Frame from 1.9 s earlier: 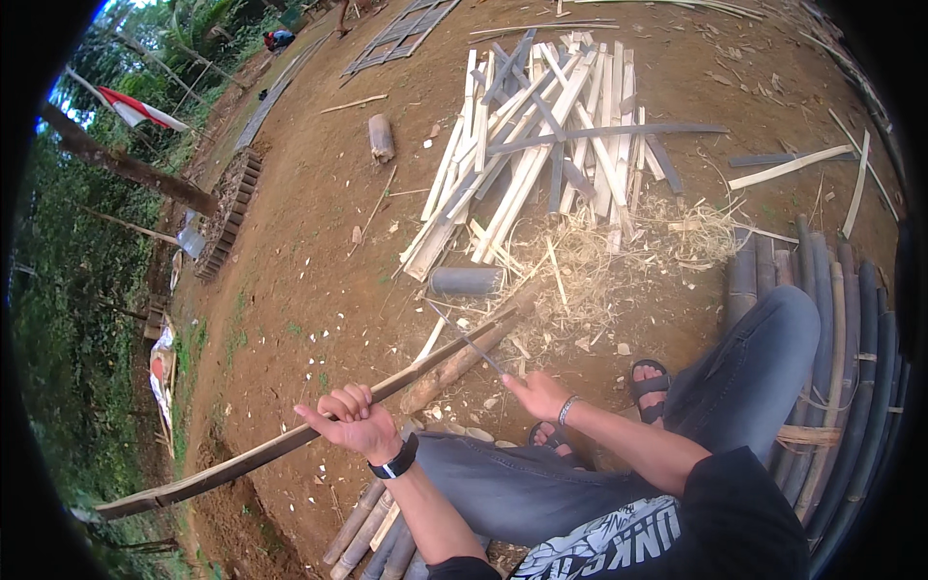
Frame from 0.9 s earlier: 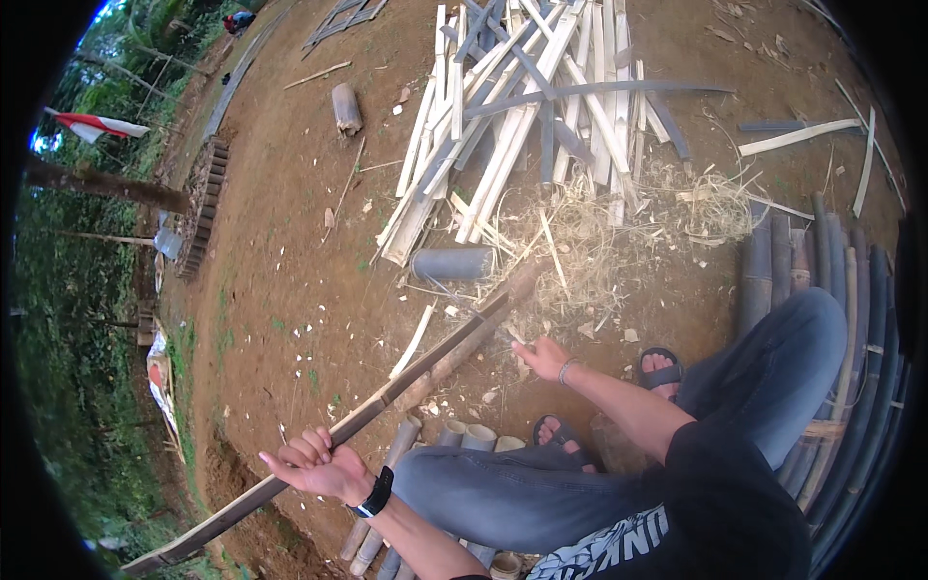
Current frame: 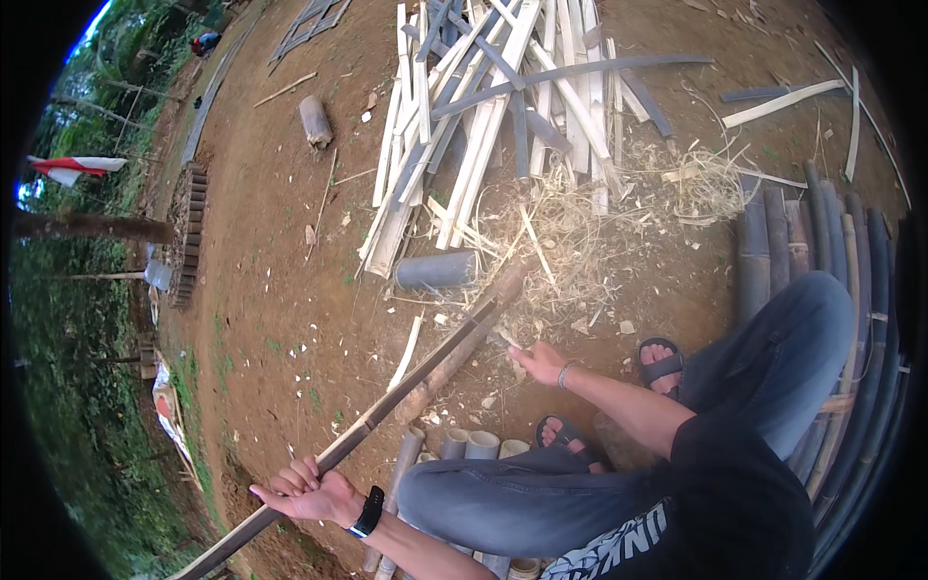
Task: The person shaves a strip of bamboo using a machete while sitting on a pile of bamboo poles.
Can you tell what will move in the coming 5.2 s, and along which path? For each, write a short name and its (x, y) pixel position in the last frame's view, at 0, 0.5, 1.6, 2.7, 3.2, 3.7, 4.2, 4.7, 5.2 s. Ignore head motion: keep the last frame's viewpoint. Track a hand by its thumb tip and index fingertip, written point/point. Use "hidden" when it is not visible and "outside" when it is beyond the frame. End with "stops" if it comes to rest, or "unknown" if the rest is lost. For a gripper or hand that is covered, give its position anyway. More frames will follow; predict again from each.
long bamboo strip: (352, 436) (357, 439) (331, 460) (336, 467) (356, 442) (353, 435) (348, 429) (345, 421) (341, 418)
machete: (490, 329) (501, 323) (507, 289) (529, 312) (489, 319) (490, 336) (492, 332) (494, 318) (501, 313)
left hand: (252, 491)/(297, 500) (251, 493)/(295, 502) (257, 494)/(304, 500) (263, 502)/(310, 505) (255, 497)/(301, 508) (248, 484)/(289, 497) (238, 473)/(278, 488) (232, 466)/(273, 482) (226, 456)/(267, 474)
right hand: (511, 343)/(539, 368) (518, 339)/(547, 363) (518, 313)/(530, 345) (542, 342)/(561, 345) (513, 349)/(534, 383) (508, 355)/(540, 380) (509, 353)/(539, 378) (510, 343)/(540, 371) (516, 329)/(541, 361)

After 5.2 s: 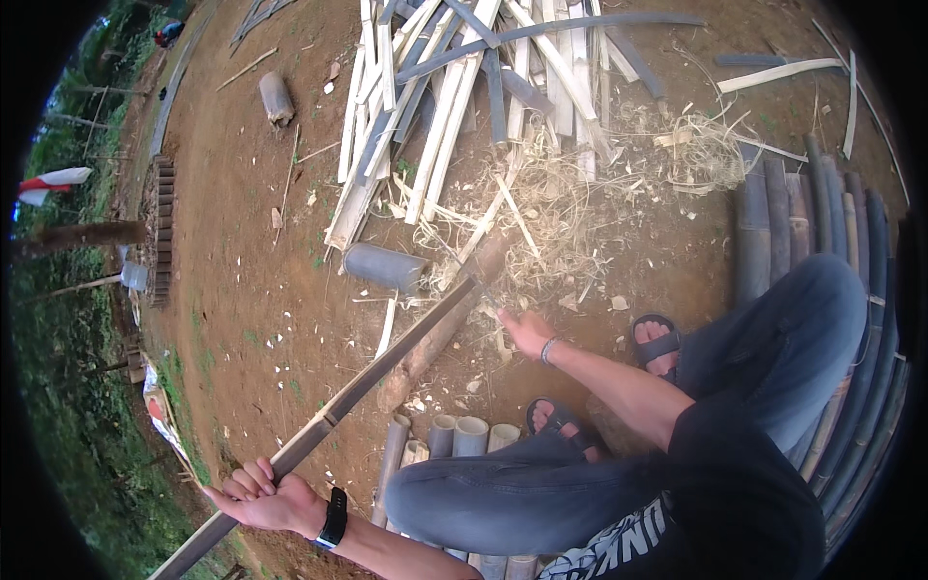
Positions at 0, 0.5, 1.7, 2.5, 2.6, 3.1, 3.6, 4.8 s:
long bamboo strip: (313, 434) (306, 438) (272, 480) (265, 490) (264, 490) (267, 481) (266, 468) (185, 467)
machete: (480, 291) (482, 291) (388, 368) (385, 368) (425, 353) (446, 319) (442, 328) (485, 200)
left hand: (203, 490)/(246, 504) (202, 492)/(248, 504) (208, 497)/(261, 505) (212, 500)/(264, 507) (213, 499)/(265, 505) (207, 501)/(261, 508) (198, 488)/(251, 497) (192, 473)/(207, 434)
right hand: (497, 310)/(527, 341) (500, 313)/(527, 348) (447, 404)/(488, 424) (449, 406)/(492, 428) (462, 380)/(500, 411) (480, 350)/(509, 389) (475, 360)/(516, 380) (608, 249)/(642, 219)

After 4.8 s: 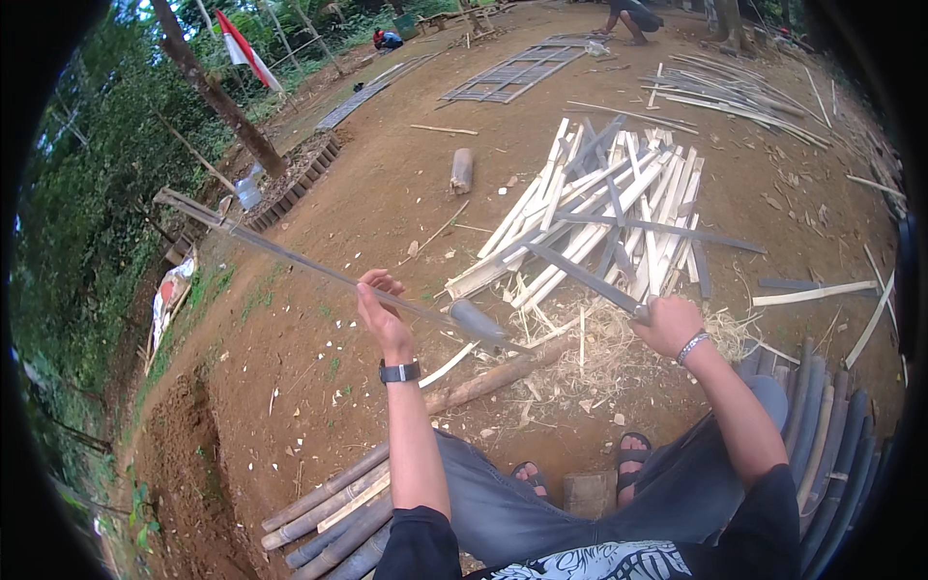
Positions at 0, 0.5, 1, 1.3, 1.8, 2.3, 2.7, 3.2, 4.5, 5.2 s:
long bamboo strip: (348, 281) (348, 336) (391, 332) (399, 323) (393, 294) (399, 287) (396, 296) (355, 322) (372, 372) (384, 385)
machete: (592, 281) (561, 317) (585, 332) (614, 301) (539, 281) (548, 273) (582, 324) (561, 312) (480, 366) (491, 372)
left hand: (356, 285)/(383, 282) (359, 327)/(387, 333) (396, 328)/(422, 329) (405, 327)/(435, 322) (430, 306)/(462, 305) (430, 306)/(460, 305) (419, 303)/(452, 308) (343, 320)/(391, 334) (342, 361)/(390, 377) (352, 390)/(398, 400)
right hand: (634, 327)/(656, 324) (586, 373)/(605, 382) (608, 386)/(633, 397) (617, 374)/(638, 386) (529, 348)/(542, 350) (543, 349)/(550, 350) (602, 377)/(627, 380) (593, 370)/(616, 377) (508, 414)/(514, 447) (519, 421)/(519, 454)

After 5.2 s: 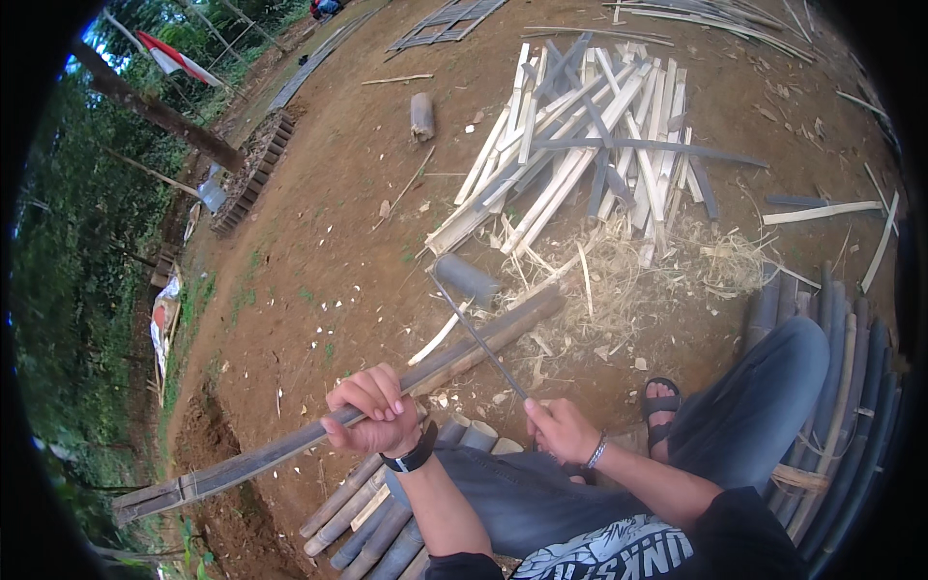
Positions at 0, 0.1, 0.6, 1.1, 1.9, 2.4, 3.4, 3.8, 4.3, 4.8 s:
long bamboo strip: (355, 409) (353, 407) (354, 400) (360, 393) (361, 400) (359, 394) (375, 378) (379, 373) (382, 367) (384, 358)
machete: (486, 348) (484, 350) (497, 351) (469, 344) (487, 351) (494, 341) (505, 347) (536, 313) (513, 331) (552, 313)
left hand: (317, 428)/(377, 420) (307, 422)/(368, 417) (295, 407)/(357, 412) (296, 400)/(352, 410) (295, 402)/(357, 410) (294, 396)/(355, 404) (284, 385)/(341, 396) (283, 379)/(338, 393) (274, 372)/(326, 387) (274, 365)/(327, 382)
right hand: (529, 402)/(535, 436) (527, 403)/(536, 436) (521, 386)/(533, 425) (510, 391)/(531, 420) (512, 388)/(527, 423) (518, 379)/(535, 415) (529, 376)/(543, 405) (550, 349)/(561, 380) (543, 360)/(556, 387) (564, 334)/(575, 364)

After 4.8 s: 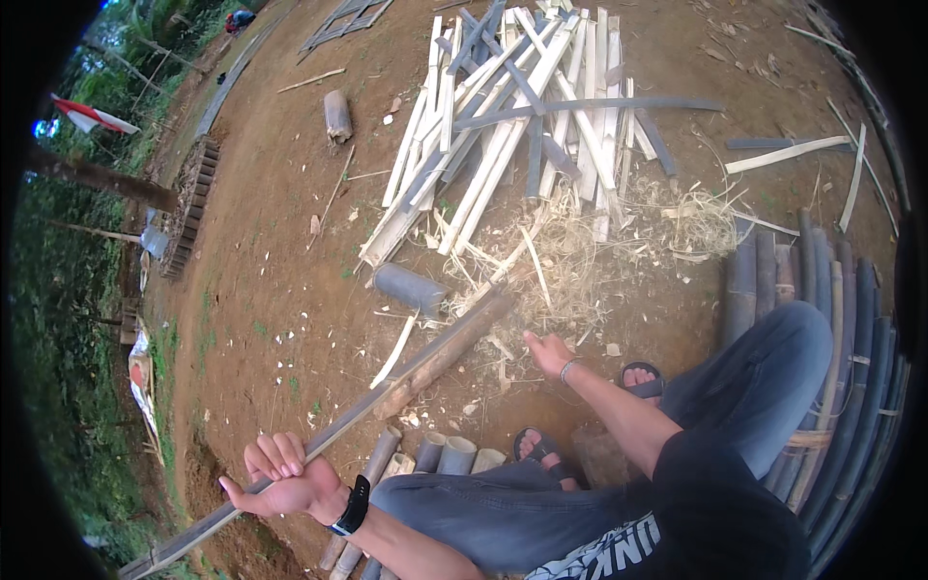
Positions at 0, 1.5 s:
long bamboo strip: (319, 441) (298, 454)
machete: (506, 313) (402, 367)
right hand: (523, 334)/(541, 363) (457, 408)/(492, 433)

